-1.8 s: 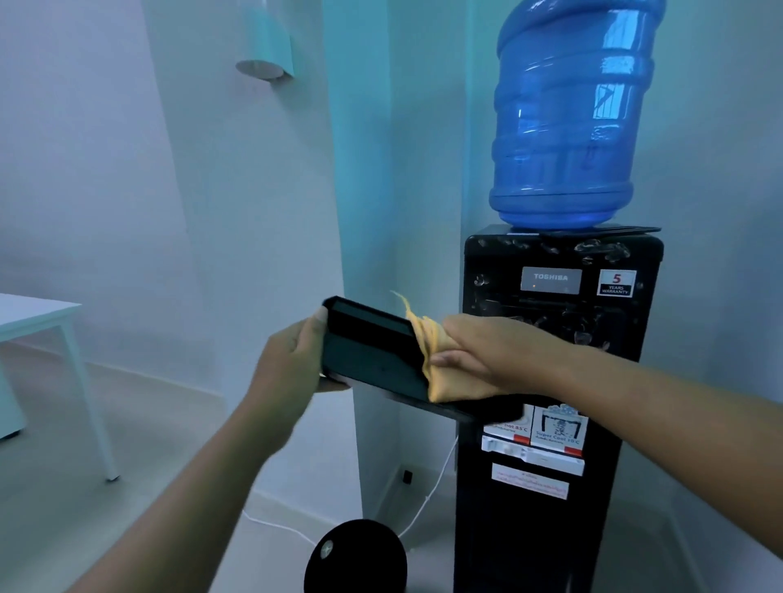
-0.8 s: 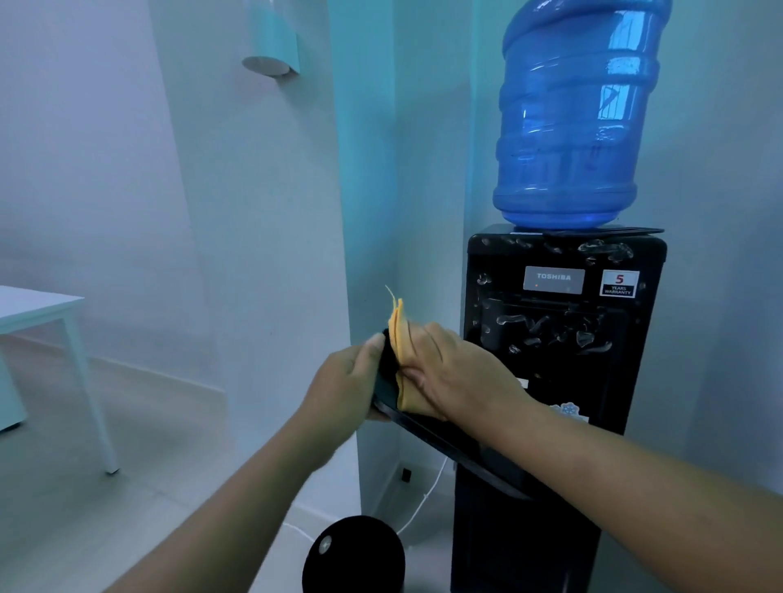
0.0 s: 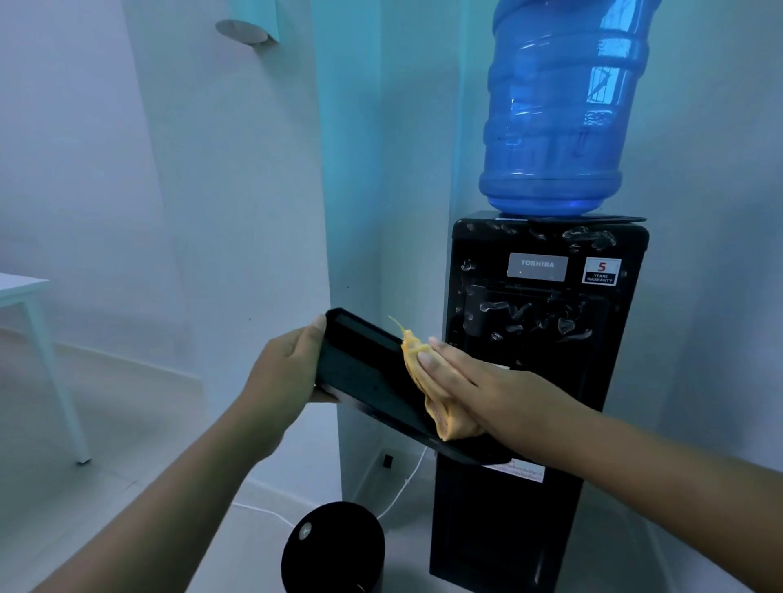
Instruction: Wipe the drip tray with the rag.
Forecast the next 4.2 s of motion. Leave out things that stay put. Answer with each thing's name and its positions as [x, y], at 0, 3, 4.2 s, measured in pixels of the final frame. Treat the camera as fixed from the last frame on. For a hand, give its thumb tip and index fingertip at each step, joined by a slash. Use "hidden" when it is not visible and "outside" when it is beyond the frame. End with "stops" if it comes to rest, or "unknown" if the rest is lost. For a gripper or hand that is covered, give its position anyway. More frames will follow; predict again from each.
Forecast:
black plastic drip tray: [410, 391] [451, 373] [482, 286]
yellow-orange rag: [434, 391] [519, 349] [382, 307]
left hand: [321, 316]/[352, 341] [394, 372]/[388, 350] [387, 356]/[374, 341]
right hand: [465, 409]/[422, 349] [513, 357]/[517, 375] [403, 307]/[397, 284]

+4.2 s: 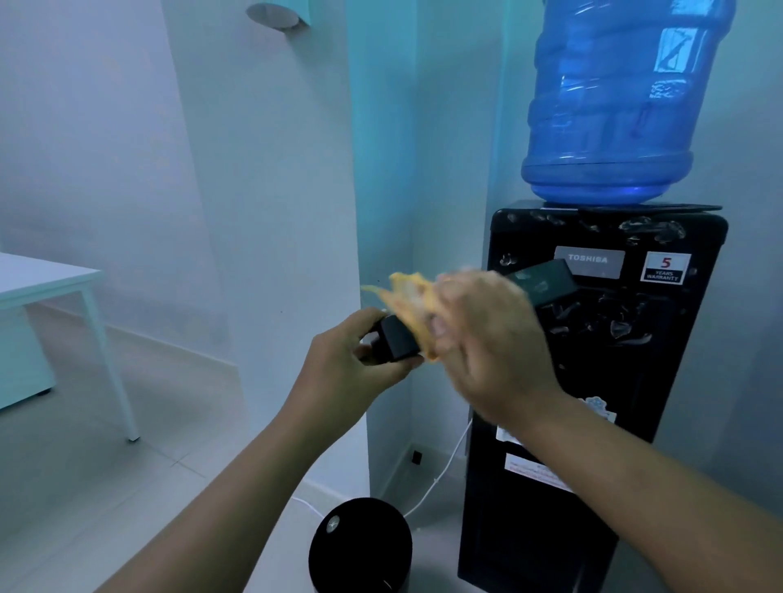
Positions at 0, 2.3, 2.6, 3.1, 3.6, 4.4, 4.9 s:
black plastic drip tray: [529, 286] [476, 343] [475, 349] [522, 316] [510, 329] [496, 341] [520, 327]
yellow-orange rag: [414, 308] [504, 369] [512, 368] [434, 354] [431, 385] [576, 314] [445, 374]
left hand: [418, 361]/[403, 346] [425, 412]/[389, 360] [431, 411]/[419, 328] [461, 399]/[442, 314] [448, 424]/[429, 331] [474, 414]/[452, 321] [467, 408]/[445, 327]
right hand: [437, 309]/[430, 283] [518, 371]/[521, 361] [516, 380]/[512, 361] [425, 366]/[417, 355] [449, 384]/[428, 385] [574, 290]/[575, 278] [465, 390]/[440, 384]

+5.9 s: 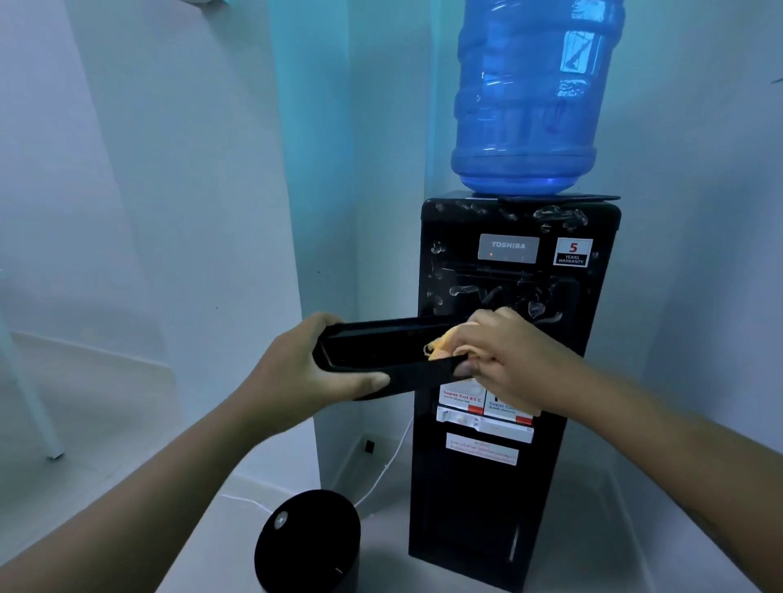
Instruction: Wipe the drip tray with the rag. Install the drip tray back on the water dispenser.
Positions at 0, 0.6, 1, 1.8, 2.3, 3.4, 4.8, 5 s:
black plastic drip tray: [404, 355] [405, 351] [481, 334] [384, 357] [371, 361] [375, 353] [492, 422] [490, 420]
yellow-orange rag: [445, 346] [479, 332] [375, 300] [421, 302] [455, 368] [467, 347] [555, 452] [547, 453]
left hand: [385, 380]/[360, 337] [350, 375]/[341, 339] [336, 297]/[371, 338] [305, 351]/[316, 358] [273, 312]/[296, 351] [351, 382]/[315, 361] [432, 391]/[438, 415] [434, 387]/[439, 416]
right hand: [455, 366]/[442, 353] [446, 327]/[438, 318] [374, 321]/[378, 290] [425, 320]/[422, 322] [450, 323]/[440, 328] [472, 307]/[457, 307] [561, 419]/[565, 423] [555, 422]/[561, 426]

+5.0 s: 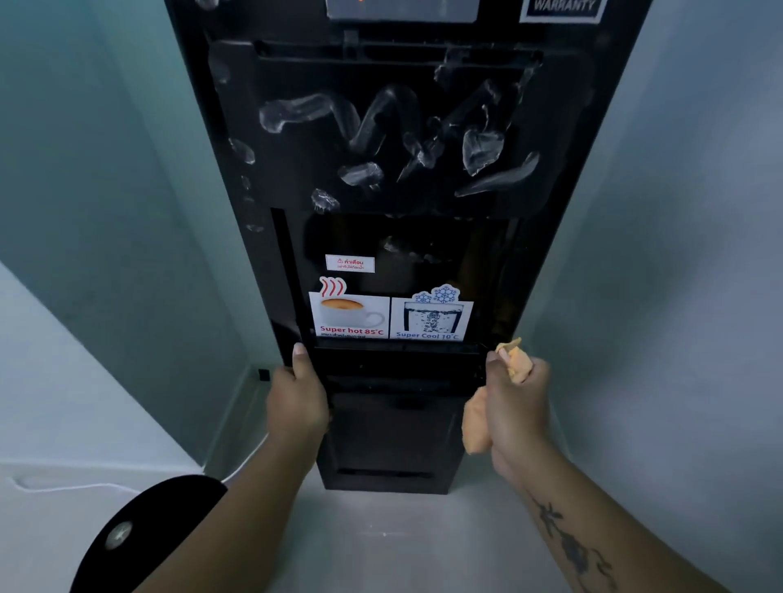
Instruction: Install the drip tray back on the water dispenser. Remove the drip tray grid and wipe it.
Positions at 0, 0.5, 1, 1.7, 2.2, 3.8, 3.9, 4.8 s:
black plastic drip tray: [399, 367] [390, 367] [389, 373] [376, 368] [376, 379] hidden hidden hidden
yellow-orange rag: [487, 401] [478, 407] [477, 408] [477, 405] [472, 406] hidden [613, 189] outside
left hand: [296, 333]/[319, 368] [292, 335]/[317, 361] [291, 348]/[310, 365] [292, 335]/[315, 356] [294, 350]/[314, 367] [282, 272]/[272, 309] [295, 159]/[234, 220] outside

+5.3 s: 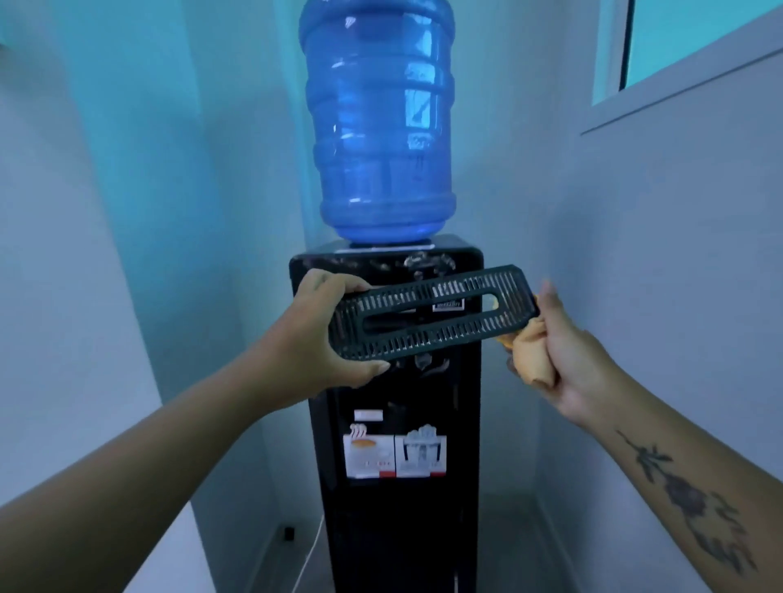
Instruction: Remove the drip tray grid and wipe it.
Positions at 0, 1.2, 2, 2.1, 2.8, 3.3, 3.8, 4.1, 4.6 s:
yellow-orange rag: [531, 350] [417, 468] [363, 494] [370, 493] [354, 502] [371, 499] [355, 505] [412, 489] [411, 484]
black slotted drip tray grid: [432, 313] [380, 519] [404, 504] [411, 501] [402, 499] [397, 498] [403, 500] [390, 511] [380, 507]
left hand: [388, 372]/[373, 292] [333, 528]/[343, 538] [337, 523]/[355, 522] [343, 531]/[359, 526] [342, 530]/[353, 528] [340, 527]/[350, 526] [343, 524]/[353, 531] [343, 525]/[354, 533] [330, 517]/[342, 526]
right hand: [540, 283]/[506, 311] [414, 469]/[422, 475] [362, 512]/[362, 497] [374, 510]/[372, 493] [366, 519]/[355, 511] [383, 521]/[375, 510] [355, 527]/[350, 512] [414, 503]/[413, 496] [413, 493]/[411, 488]

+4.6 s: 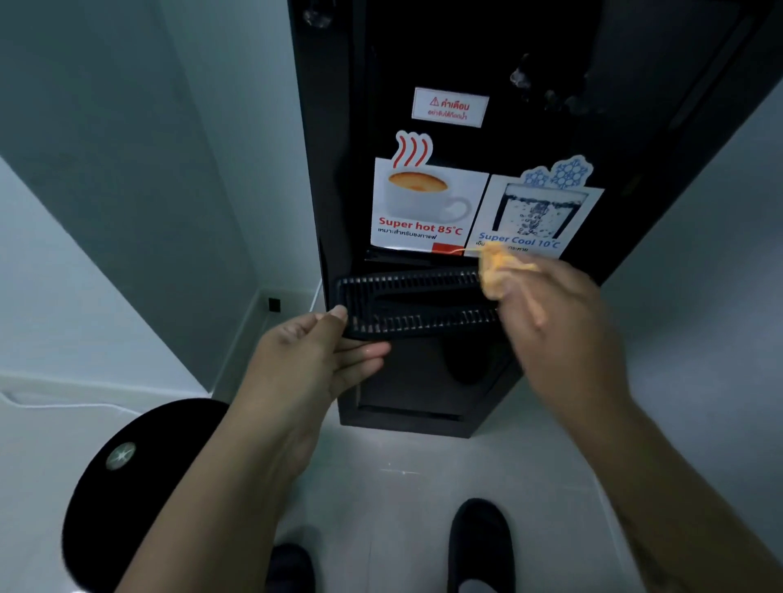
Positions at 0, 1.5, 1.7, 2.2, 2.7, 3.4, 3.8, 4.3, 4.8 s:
yellow-orange rag: [503, 271] [462, 272] [440, 273] [524, 275] [586, 274] [624, 363] [576, 419] [576, 413] [635, 311]
black slotted drip tray grid: [440, 302] [443, 306] [437, 309] [449, 309] [455, 302] [462, 295] [468, 286] stops
left hand: [344, 308]/[365, 323] [349, 310]/[366, 323] [366, 311]/[378, 320] [341, 309]/[358, 321] [339, 304]/[357, 315] [355, 283]/[368, 304] [360, 258]/[343, 306] [362, 257]/[347, 260] [368, 275]/[357, 245]
right hand: [510, 287]/[496, 278] [482, 291]/[466, 282] [462, 299]/[445, 283] [539, 287]/[528, 277] [611, 283]/[590, 281] [646, 315]/[614, 292] [578, 360]/[586, 291] [574, 351]/[582, 283] [659, 252]/[652, 229]

